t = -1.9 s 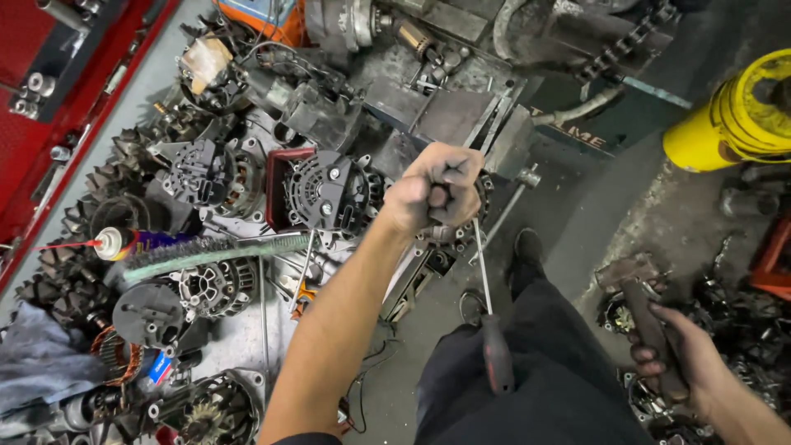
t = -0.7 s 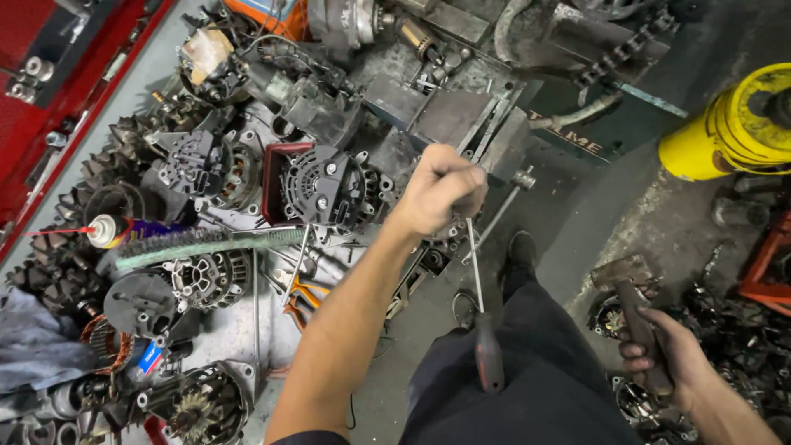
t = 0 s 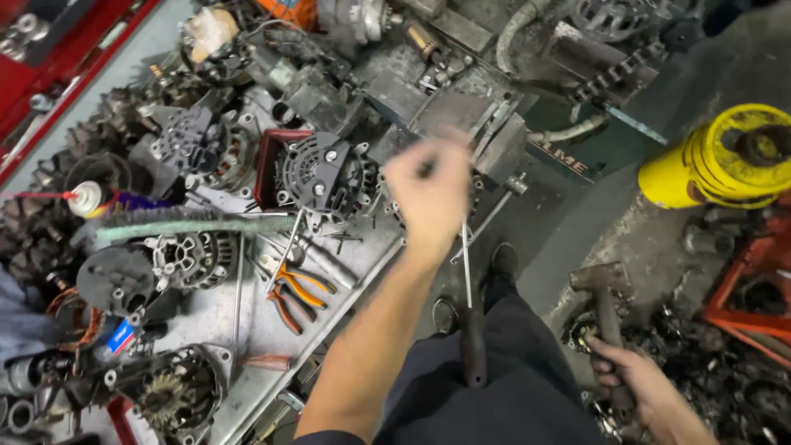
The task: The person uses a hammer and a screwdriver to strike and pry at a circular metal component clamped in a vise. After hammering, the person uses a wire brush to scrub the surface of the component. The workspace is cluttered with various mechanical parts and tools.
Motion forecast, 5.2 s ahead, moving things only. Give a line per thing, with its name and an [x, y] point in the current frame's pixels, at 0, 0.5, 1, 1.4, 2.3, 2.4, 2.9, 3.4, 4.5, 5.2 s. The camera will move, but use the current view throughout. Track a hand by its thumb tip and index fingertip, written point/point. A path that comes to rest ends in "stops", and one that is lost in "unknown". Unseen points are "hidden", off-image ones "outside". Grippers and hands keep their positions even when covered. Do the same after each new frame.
sledge hammer with dark handle: [609, 328] [580, 292] [602, 310] [644, 287] [619, 282] [615, 279] [594, 300] [603, 305] [614, 292] [606, 290]
long flat screwdriver with grey and red handle: [471, 309] [468, 304] [526, 290] [553, 292] [539, 290] [533, 289] [478, 307] [471, 306] stops
screwdriver with black handle: [428, 168] [451, 297] [508, 295] [496, 267] [481, 260] [474, 265] hidden hidden [423, 184] [423, 186]
left hand: [440, 136]/[452, 160] [481, 291]/[473, 290] [528, 279]/[530, 280] [506, 245]/[515, 257] [494, 240]/[504, 251] [491, 243]/[497, 256] [468, 249]/[468, 256] [466, 256]/[461, 253] [450, 156]/[457, 194] [427, 159]/[443, 164]
right hand: [593, 340]/[600, 352] [562, 323]/[562, 313] [585, 356]/[572, 337] [617, 336]/[610, 317] [600, 344]/[593, 315] [595, 337]/[591, 313] [577, 353]/[573, 339] [584, 345]/[580, 337] [595, 329]/[592, 326] [587, 319]/[586, 316]

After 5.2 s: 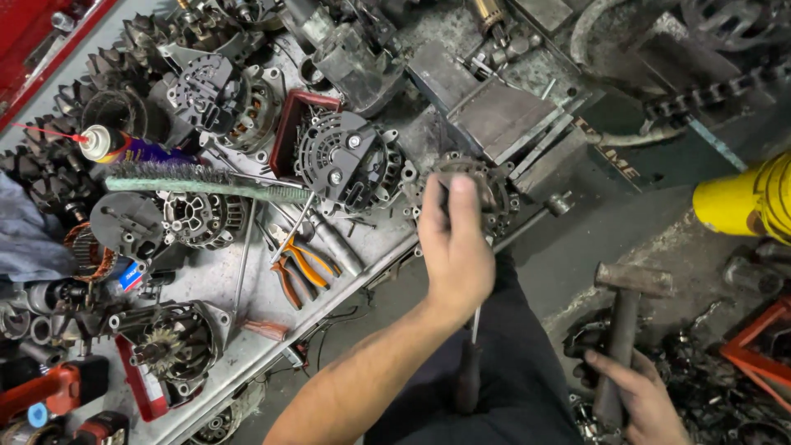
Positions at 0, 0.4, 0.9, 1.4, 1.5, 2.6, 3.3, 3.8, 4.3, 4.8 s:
sledge hammer with dark handle: [623, 329] [629, 331] [624, 331] [623, 335] [623, 336] [610, 341] [616, 345] [615, 328] [613, 339] [653, 303]
screwdriver with black handle: [447, 210] [445, 213] [431, 217] [443, 219] [448, 220] [484, 218] [430, 168] [428, 88] [286, 238] [439, 353]
left hand: [459, 181]/[476, 187] [420, 194]/[424, 190] [451, 187]/[449, 189] [468, 198]/[463, 195] [471, 200]/[467, 198] [512, 204]/[477, 224] [432, 178]/[453, 231] [393, 103]/[408, 181] [228, 218]/[264, 260] [477, 396]/[462, 375]
right hand: [593, 356]/[593, 347] [599, 364]/[602, 358] [595, 359]/[593, 353] [593, 361]/[595, 355] [593, 360]/[594, 355] [587, 363]/[586, 358] [607, 379]/[597, 376] [600, 368]/[597, 356] [600, 390]/[600, 376] [619, 352]/[629, 343]

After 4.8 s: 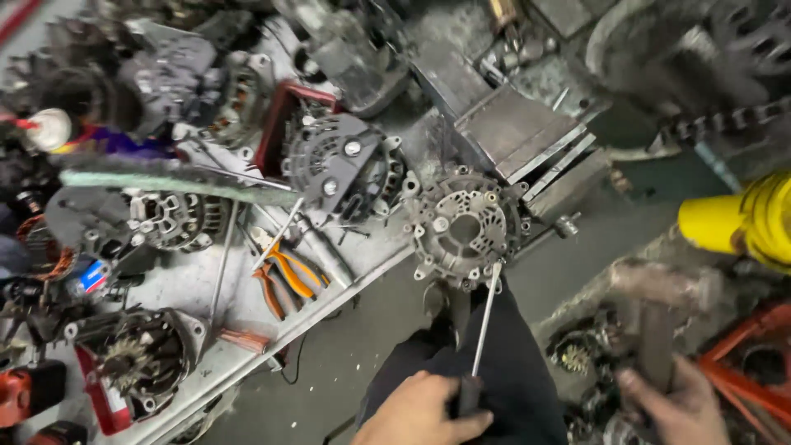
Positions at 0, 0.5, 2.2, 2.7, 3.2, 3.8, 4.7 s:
sledge hammer with dark handle: [658, 331] [598, 113] outside stops
long flat screwdriver with grey and red handle: [477, 368] [428, 363] [272, 271] [272, 268] [272, 265] [261, 270] [261, 270]
screwdriver with black handle: [455, 398] [410, 429] hidden hidden hidden [226, 289] [226, 289]
green wire brush: [179, 183] [179, 183] [179, 183] [167, 181] [149, 175] [533, 261] [505, 295]
left hand: [484, 433]/[466, 404] [451, 423]/[439, 386] [307, 289]/[276, 279] [285, 274]/[261, 258] [286, 288]/[251, 268] [377, 279]/[350, 243] [460, 226]/[442, 177]
right hand: [620, 378]/[629, 369] [633, 148]/[658, 93] unknown

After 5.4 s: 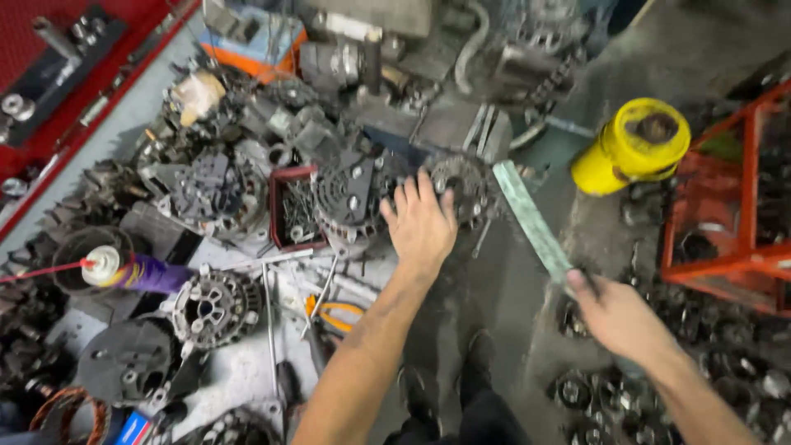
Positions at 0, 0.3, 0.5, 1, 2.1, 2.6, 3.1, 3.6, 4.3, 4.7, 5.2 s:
green wire brush: [550, 247] [474, 164] [476, 164] [518, 146] [488, 132] [467, 119] [479, 126] [434, 137] [444, 99] [450, 100] [419, 144]
left hand: [449, 192]/[418, 170] [446, 195]/[412, 166] [445, 193]/[410, 163] [445, 189]/[408, 161] [442, 183]/[406, 174] [443, 180]/[406, 169] [430, 198]/[383, 192] [436, 211]/[404, 219] [431, 212]/[404, 221] [427, 213]/[403, 220] [417, 216]/[426, 228]
right hand: [566, 265]/[573, 275] [494, 190]/[514, 204] [500, 201]/[520, 216] [549, 187]/[568, 192] [524, 150]/[544, 157] [506, 136]/[529, 142] [512, 116]/[530, 104] [470, 108]/[460, 91] [470, 78]/[459, 60] [476, 65]/[470, 51] [450, 117]/[436, 106]

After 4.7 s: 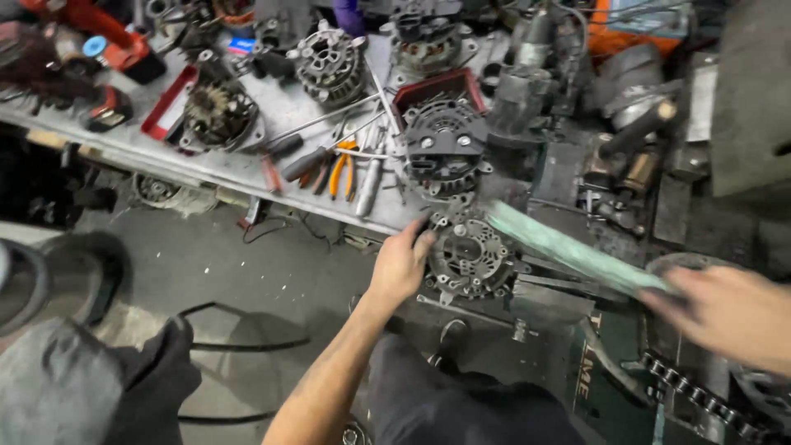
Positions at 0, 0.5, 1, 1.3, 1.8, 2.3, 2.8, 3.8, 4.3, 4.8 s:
green wire brush: [591, 260] [510, 215] [565, 181] [549, 237] [544, 211] [565, 312] [536, 271] [469, 349] [518, 302] [544, 350]
left hand: [435, 233]/[430, 213] [429, 222]/[425, 238] [428, 223]/[427, 241] [428, 226]/[426, 246] [430, 229]/[429, 247] [436, 228]/[432, 245] [439, 228]/[434, 233] [446, 231]/[438, 234] [450, 226]/[446, 223] [452, 231]/[450, 222]
right hand: [654, 294]/[680, 288] [554, 252]/[573, 240] [619, 223]/[645, 225] [589, 276]/[609, 278] [598, 263]/[619, 269] [587, 363]/[603, 379] [515, 322]/[521, 337] [435, 383]/[442, 399] [472, 332]/[476, 343] [486, 379]/[490, 384]

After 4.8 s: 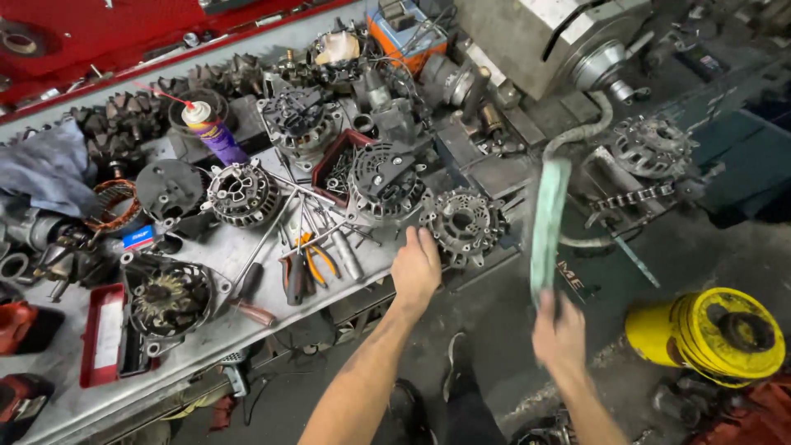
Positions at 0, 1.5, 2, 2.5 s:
green wire brush: [545, 245] hidden hidden [432, 366]
left hand: [424, 232]/[414, 232] [405, 321]/[401, 330] unknown

